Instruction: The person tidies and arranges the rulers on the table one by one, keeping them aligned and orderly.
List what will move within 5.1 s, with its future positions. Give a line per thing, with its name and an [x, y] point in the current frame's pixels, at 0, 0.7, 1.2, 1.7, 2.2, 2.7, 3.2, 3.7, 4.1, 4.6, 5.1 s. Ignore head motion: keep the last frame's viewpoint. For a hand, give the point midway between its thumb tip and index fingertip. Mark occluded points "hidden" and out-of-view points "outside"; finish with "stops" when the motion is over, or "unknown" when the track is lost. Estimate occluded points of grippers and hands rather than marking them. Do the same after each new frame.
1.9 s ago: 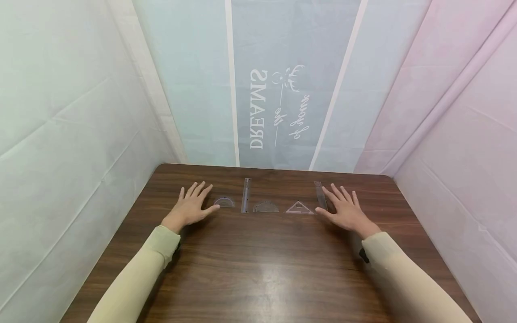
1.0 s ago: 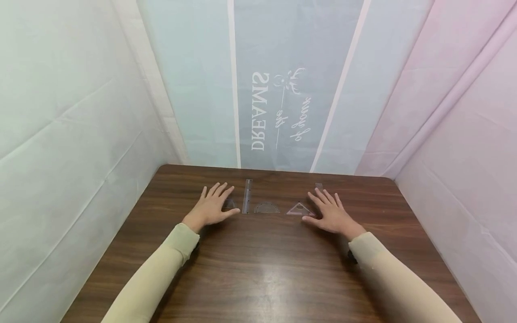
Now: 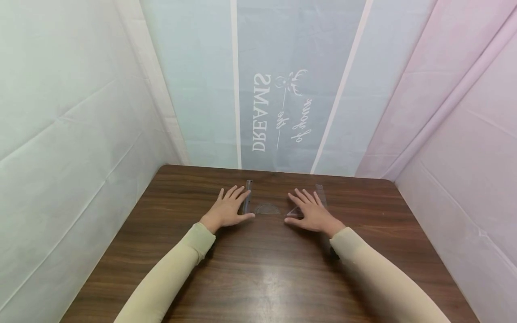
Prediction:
clear grayish protractor: [267, 210] [267, 210] [267, 210] [267, 208] [268, 207] [268, 208] [267, 208] [263, 210] [255, 214] [246, 222] [234, 228]
left hand: [255, 204] [266, 206] [266, 209] [266, 209] [266, 209] [266, 209] [266, 209] [261, 209] [255, 215] [243, 222] [232, 229]
right hand: [292, 208] [278, 210] [275, 210] [274, 211] [274, 211] [274, 211] [274, 211] [270, 213] [264, 218] [256, 226] [245, 232]

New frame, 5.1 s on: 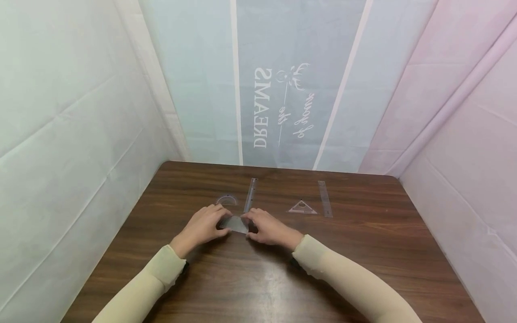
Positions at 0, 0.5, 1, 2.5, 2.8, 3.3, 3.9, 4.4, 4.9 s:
clear grayish protractor: [235, 224] [226, 232] [216, 237] [203, 239] stops
left hand: [233, 226] [223, 234] [213, 239] [200, 242] [200, 243] [201, 243] [201, 244] [206, 234] [213, 215]
right hand: [246, 229] [237, 237] [226, 242] [213, 244] [214, 245] [214, 245] [215, 245] [216, 240] [225, 217]

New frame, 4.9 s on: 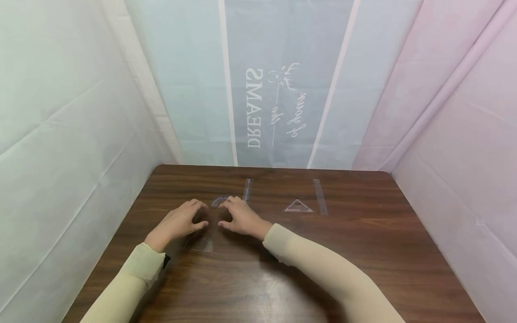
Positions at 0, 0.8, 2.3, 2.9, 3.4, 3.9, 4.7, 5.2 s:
clear purple-tinted protractor: [221, 202] [223, 203] [223, 201] [223, 202] [223, 202] [224, 203] [226, 208] [230, 215]
left hand: [209, 218] [223, 203] [223, 203] [223, 203] [223, 203] [224, 205] [226, 208] [229, 216]
right hand: [221, 219] [227, 206] [229, 203] [229, 204] [229, 204] [230, 206] [233, 209] [238, 216]

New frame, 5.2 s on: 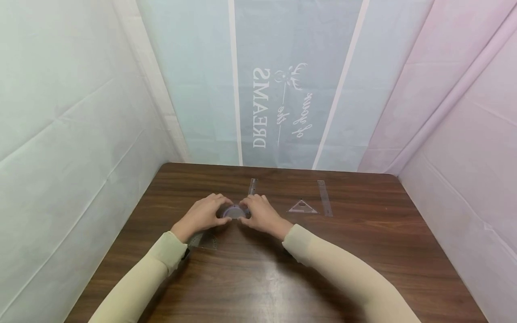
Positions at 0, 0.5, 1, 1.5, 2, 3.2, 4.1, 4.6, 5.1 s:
clear purple-tinted protractor: [234, 213] [236, 222] [237, 230] [236, 239] [233, 245] stops
left hand: [233, 214] [235, 223] [236, 231] [234, 239] [233, 246] [234, 246] [235, 241] [240, 221] [247, 200]
right hand: [242, 215] [243, 224] [244, 233] [243, 243] [241, 249] [241, 249] [241, 248] [249, 226] [254, 208]

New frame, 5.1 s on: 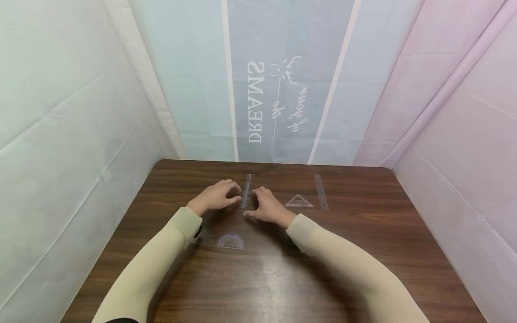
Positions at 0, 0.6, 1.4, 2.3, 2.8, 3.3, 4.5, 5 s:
clear bluish straight ruler: [246, 191] [246, 191] [248, 193] [248, 192] [246, 192] [245, 190] [249, 198] [253, 208]
left hand: [243, 196] [249, 181] [253, 178] [253, 179] [250, 177] [248, 175] [249, 182] [255, 191]
right hand: [251, 204] [249, 202] [250, 202] [251, 202] [250, 202] [250, 200] [255, 210] [260, 221]

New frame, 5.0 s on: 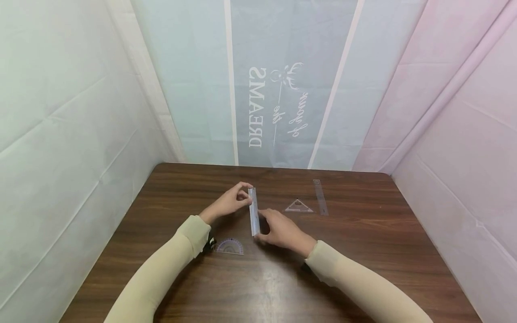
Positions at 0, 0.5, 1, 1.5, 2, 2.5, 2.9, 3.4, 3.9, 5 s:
clear bluish straight ruler: [254, 212] [256, 220] [256, 226] [254, 227] [253, 230] stops
left hand: [255, 195] [256, 204] [257, 212] [256, 213] stops
right hand: [260, 225] [262, 235] [262, 242] [259, 245] [258, 249] stops

